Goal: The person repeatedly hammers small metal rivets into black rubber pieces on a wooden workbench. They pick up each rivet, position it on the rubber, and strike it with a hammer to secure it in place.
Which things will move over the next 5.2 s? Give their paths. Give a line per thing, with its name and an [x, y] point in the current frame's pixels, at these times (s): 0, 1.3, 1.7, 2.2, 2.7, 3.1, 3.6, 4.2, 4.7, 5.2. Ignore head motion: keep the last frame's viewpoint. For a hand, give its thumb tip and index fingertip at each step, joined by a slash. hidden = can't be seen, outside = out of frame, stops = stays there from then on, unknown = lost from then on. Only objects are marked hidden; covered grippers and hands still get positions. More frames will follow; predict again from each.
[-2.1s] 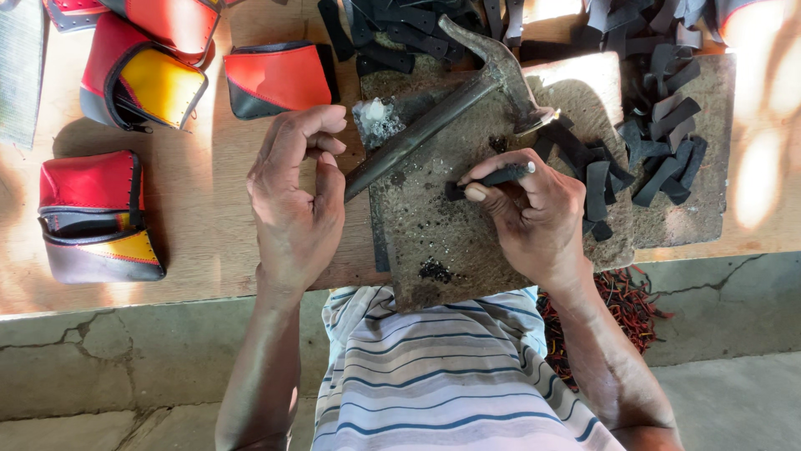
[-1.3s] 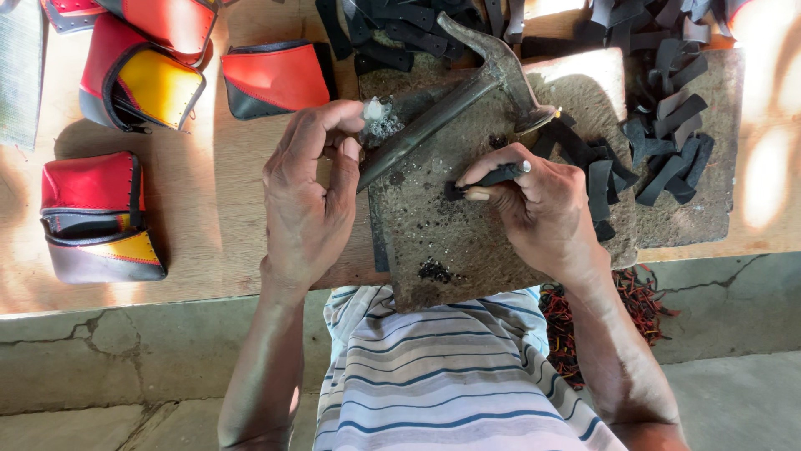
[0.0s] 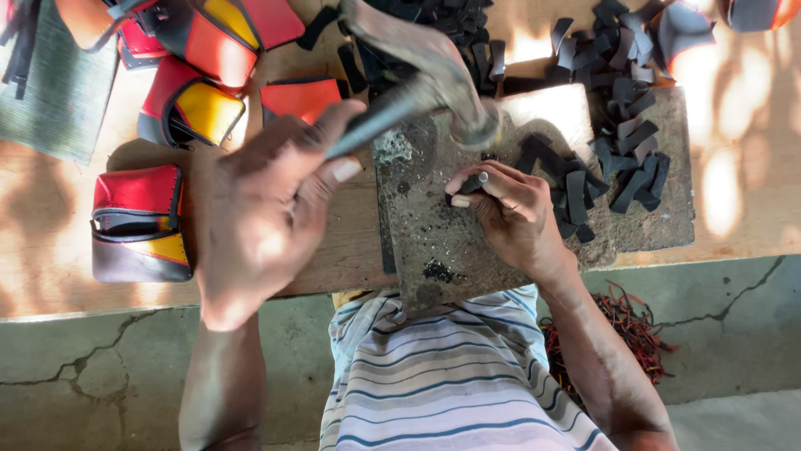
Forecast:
metal claw hammer: [400, 104] [447, 88] [454, 136] [446, 147] stops
black-wrapped metal punch: [471, 184] [469, 187] [483, 189] [491, 184] [502, 166] [574, 166] [629, 144] [614, 144] [607, 155] [562, 171]
small black rubber strip: [452, 198] hidden [457, 199] [456, 193] [459, 187] [470, 185] hidden hidden hidden hidden
left hand: [356, 156]/[352, 106] [396, 170]/[420, 101] [440, 176]/[444, 131] [459, 206]/[462, 173] [454, 199]/[457, 173] [460, 193]/[460, 173] [507, 200]/[529, 169] [517, 214]/[531, 185] [474, 211]/[474, 190] [462, 209]/[484, 144]
right hand: [472, 195]/[459, 191] [469, 197]/[458, 179] [468, 202]/[464, 186] [463, 195]/[467, 180] [476, 173]/[492, 159] [549, 166]/[559, 160] [600, 141]/[613, 140] [586, 140]/[599, 145] [580, 153]/[590, 154] [535, 176]/[546, 169]

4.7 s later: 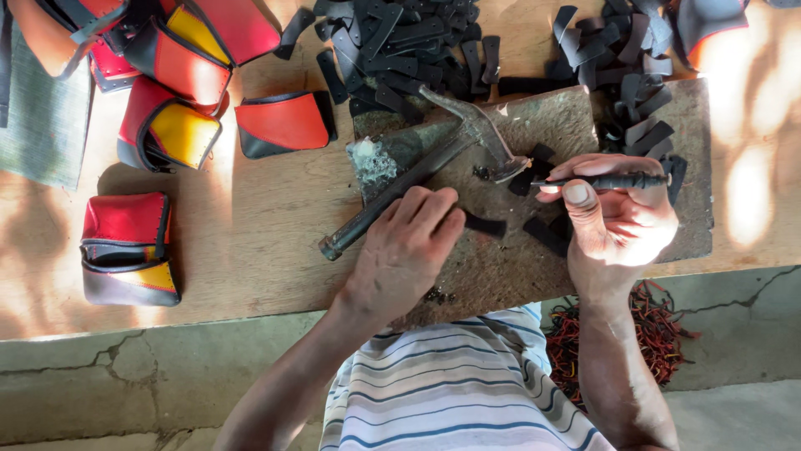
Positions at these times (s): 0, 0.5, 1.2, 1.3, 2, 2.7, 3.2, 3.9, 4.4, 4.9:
metal claw hammer: [431, 162] [431, 162] [431, 162] [431, 162] [431, 162] [431, 162] [433, 162] [364, 138] [372, 189] [393, 212]
black-wrapped metal punch: [602, 182] [551, 197] [480, 210] [479, 210] [469, 212] [468, 211] [466, 210] [458, 216] [455, 216] [450, 217]
small black rubber strip: [478, 223] [467, 220] [440, 224] [437, 225] [434, 227] [433, 226] [432, 227] [429, 229] [433, 230] hidden
left hand: [460, 231]/[459, 210] [446, 231]/[462, 173] [387, 210]/[384, 163] [361, 200]/[354, 154] [369, 204]/[360, 164] [370, 204]/[363, 166] [402, 226]/[382, 181] [339, 198]/[320, 168] [310, 245]/[313, 204] [281, 244]/[324, 198]
right hand: [571, 180]/[584, 178] [522, 202]/[534, 193] [455, 221]/[459, 206] [451, 222]/[458, 208] [463, 222]/[453, 218] [448, 227]/[449, 213] [445, 226]/[445, 212] [467, 227]/[437, 220] [438, 227]/[439, 223] [439, 223]/[430, 218]

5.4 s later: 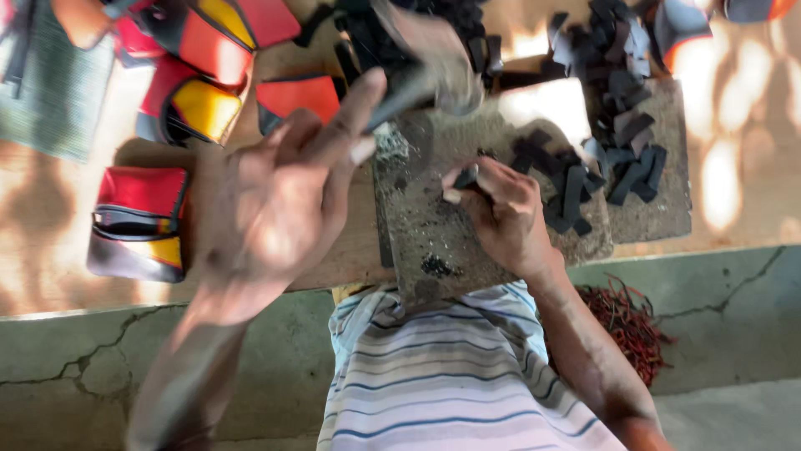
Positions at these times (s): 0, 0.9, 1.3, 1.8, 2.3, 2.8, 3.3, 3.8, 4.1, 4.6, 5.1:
metal claw hammer: [403, 93] [426, 131] [426, 131] [426, 131] [426, 131] [426, 131] [426, 131] [426, 131] [426, 131] [410, 122] [426, 115]
black-wrapped metal punch: [464, 178] [551, 158] [568, 158] [559, 161] [549, 163] [501, 181] [487, 183] [483, 183] [476, 186] stops
small black rubber strip: hidden [483, 191] [487, 190] [472, 197] [467, 196] [457, 195] [450, 198] stops
left hand: [358, 167]/[386, 100] [472, 208]/[477, 180] [467, 199]/[476, 173] [473, 186]/[464, 181] [464, 211]/[469, 148] [437, 203]/[431, 154] [351, 159]/[341, 144] [362, 161]/[350, 147] [396, 172]/[374, 151] [399, 163]/[379, 142] [369, 169]/[388, 102]
right hand: [458, 191]/[455, 185] [522, 160]/[534, 152] [538, 160]/[548, 153] [530, 162]/[541, 156] [520, 170]/[527, 159] [476, 192]/[480, 178] [461, 195]/[463, 183] [460, 192]/[460, 187] [469, 193]/[463, 191] [474, 199]/[456, 189] [461, 196]/[456, 190]

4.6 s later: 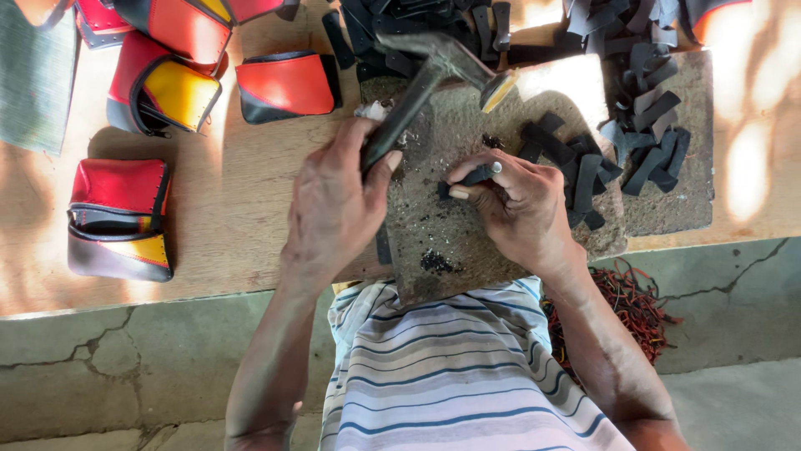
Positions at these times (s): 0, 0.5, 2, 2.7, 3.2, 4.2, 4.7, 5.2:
metal claw hammer: [408, 106] [423, 102] [445, 116] [425, 133] stops
black-wrapped metal punch: [477, 175] [476, 175] [499, 170] [562, 156] [657, 138] [650, 141] [645, 152] [541, 165]
small black rubber strip: [447, 189] [450, 189] [459, 189] [481, 187] hidden hidden hidden hidden
small black rubber strip: hidden hidden hidden hidden hidden hidden [513, 193] [477, 179]
left hand: [396, 151]/[374, 130] [362, 163]/[380, 90] [425, 158]/[423, 108] [465, 191]/[465, 183] [542, 151]/[543, 125] [519, 174]/[534, 143] [494, 201]/[501, 189] [463, 197]/[465, 119]
right hand: [477, 189]/[457, 179] [463, 186]/[457, 181] [489, 186]/[472, 168] [528, 165]/[534, 154] [623, 134]/[629, 130] [618, 134]/[629, 125] [614, 149]/[622, 136] [509, 173]/[520, 159]

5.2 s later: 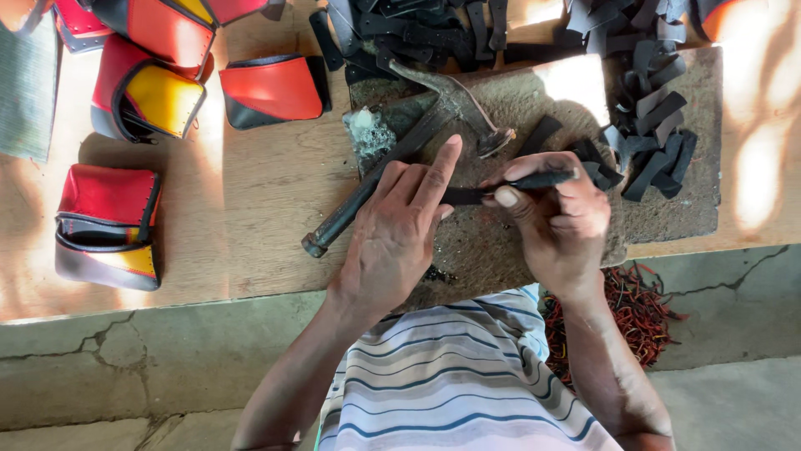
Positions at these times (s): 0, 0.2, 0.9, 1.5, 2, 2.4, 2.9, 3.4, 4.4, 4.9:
metal claw hammer: [411, 143] [411, 143] [411, 143] [411, 143] [409, 147] [410, 147] [409, 144] [363, 125] [397, 207] [382, 109]
black-wrapped metal punch: [531, 182] [502, 182] [478, 189] [472, 191] [470, 189] [471, 190] [462, 195] [458, 189] [455, 202] [456, 191]
small black rubber strip: [466, 195] [453, 197] [439, 203] [436, 205] [435, 205] [435, 206] [432, 204] [432, 203] hidden hidden
left hand: [452, 212]/[451, 135] [448, 217]/[447, 137] [361, 169]/[355, 126] [372, 177]/[361, 131] [385, 180]/[353, 164] [394, 187]/[354, 170] [388, 182]/[359, 169] [331, 190]/[316, 142] [273, 239]/[350, 196] [305, 218]/[348, 161]
right hand: [499, 189]/[509, 176] [479, 192]/[480, 178] [458, 196]/[453, 188] [461, 198]/[452, 194] [458, 196]/[450, 191] [454, 197]/[450, 191] [464, 199]/[451, 193] [469, 202]/[440, 195] [457, 204]/[445, 197] [467, 201]/[450, 195]

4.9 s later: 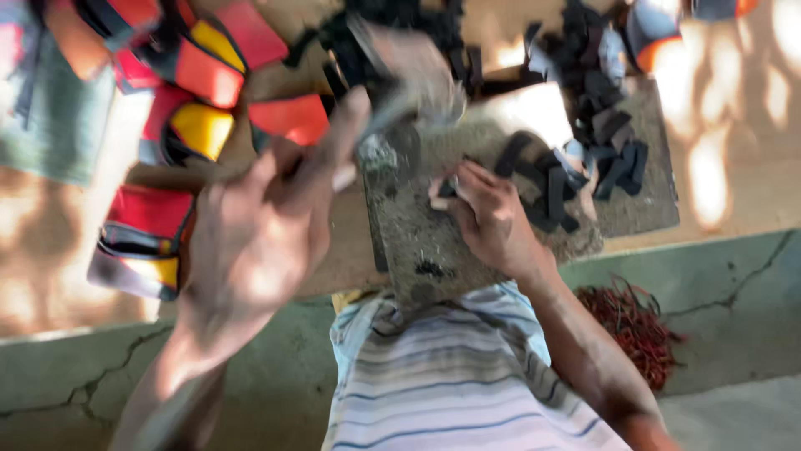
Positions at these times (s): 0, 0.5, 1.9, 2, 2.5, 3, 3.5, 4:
metal claw hammer: [386, 110] [413, 147] [396, 134] stops
black-wrapped metal punch: [448, 188] [481, 169] [519, 160] [513, 164] [500, 172] [495, 180] [475, 182] [462, 187]
small black rubber strip: hidden [446, 193] [439, 205] [443, 199] [441, 170] [447, 194] [437, 198] [432, 200]
left hand: [323, 199]/[362, 137] [385, 167]/[412, 127] [437, 221]/[447, 140] [446, 217]/[440, 136] [441, 192]/[414, 118] [441, 218]/[411, 131] [423, 223]/[398, 137] [340, 170]/[311, 125]
right hand: [458, 198]/[443, 190] [454, 181]/[456, 172] [491, 167]/[494, 154] [484, 172]/[488, 158] [469, 183]/[477, 166] [467, 191]/[470, 175] [457, 192]/[448, 181] [454, 195]/[441, 191]

